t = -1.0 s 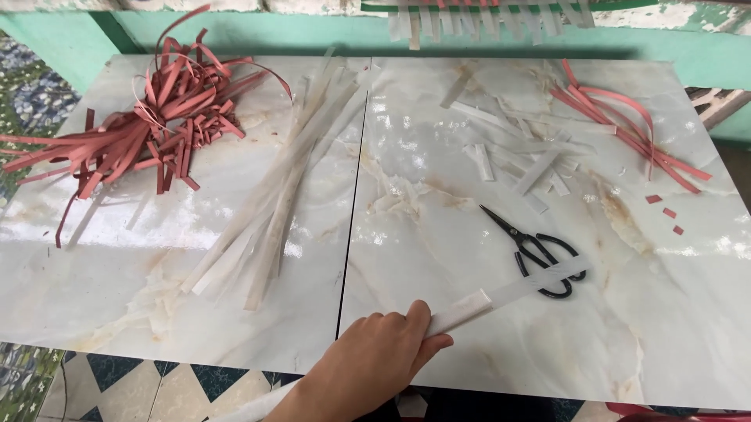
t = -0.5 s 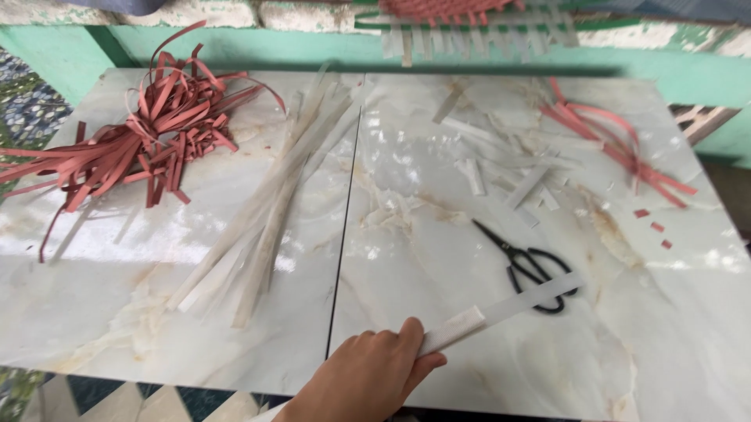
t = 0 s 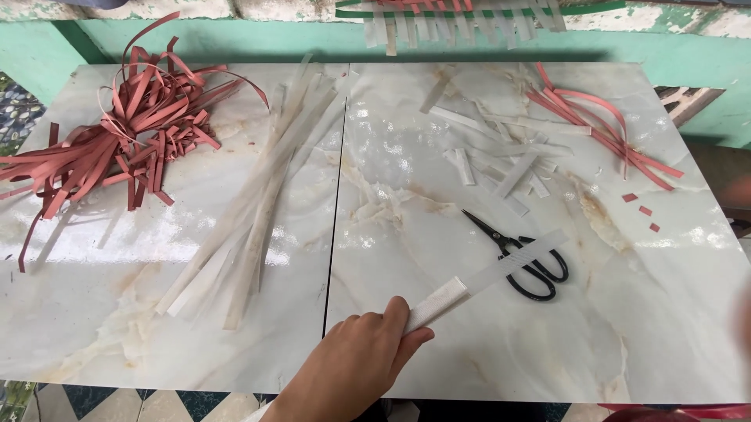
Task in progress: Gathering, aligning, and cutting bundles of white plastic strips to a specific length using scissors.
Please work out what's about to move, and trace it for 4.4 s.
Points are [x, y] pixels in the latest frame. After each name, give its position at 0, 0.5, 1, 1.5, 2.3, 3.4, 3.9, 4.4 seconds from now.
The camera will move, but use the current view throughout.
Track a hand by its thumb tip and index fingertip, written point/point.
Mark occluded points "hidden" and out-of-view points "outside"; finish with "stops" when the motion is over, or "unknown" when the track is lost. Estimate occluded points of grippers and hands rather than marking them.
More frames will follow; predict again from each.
bundle of white plastic strips: [352, 358] [346, 326] [329, 302] [325, 304] [332, 270] [330, 253] [331, 285] [381, 328]
black scissors: [513, 250] [505, 259] [495, 339] [489, 329] [495, 290] [516, 230] [548, 249] [524, 249]
short translucent strip offcut: hidden hidden hidden [542, 257] [554, 222] [511, 201] [468, 196] [468, 196]
left hand: [426, 335]/[385, 342] [428, 307]/[384, 307] [412, 292]/[375, 286] [420, 299]/[383, 287] [428, 269]/[392, 257] [431, 232]/[397, 226] [402, 194]/[373, 240] [439, 241]/[414, 278]
right hand: [750, 199]/[687, 209] [519, 274]/[533, 276] [519, 366]/[480, 360] [485, 330]/[486, 357] [488, 287]/[495, 325] [507, 228]/[514, 257] [542, 259]/[566, 261] [534, 260]/[540, 241]

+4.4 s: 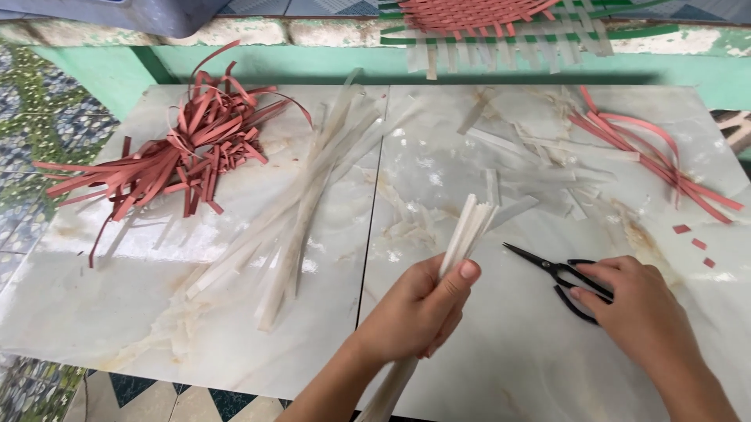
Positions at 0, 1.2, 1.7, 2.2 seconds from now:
bundle of white plastic strips: [413, 346] [486, 418] outside [517, 392]
right hand: [572, 288]/[579, 268] [471, 333]/[448, 338] [490, 323]/[521, 406] [519, 233]/[528, 282]

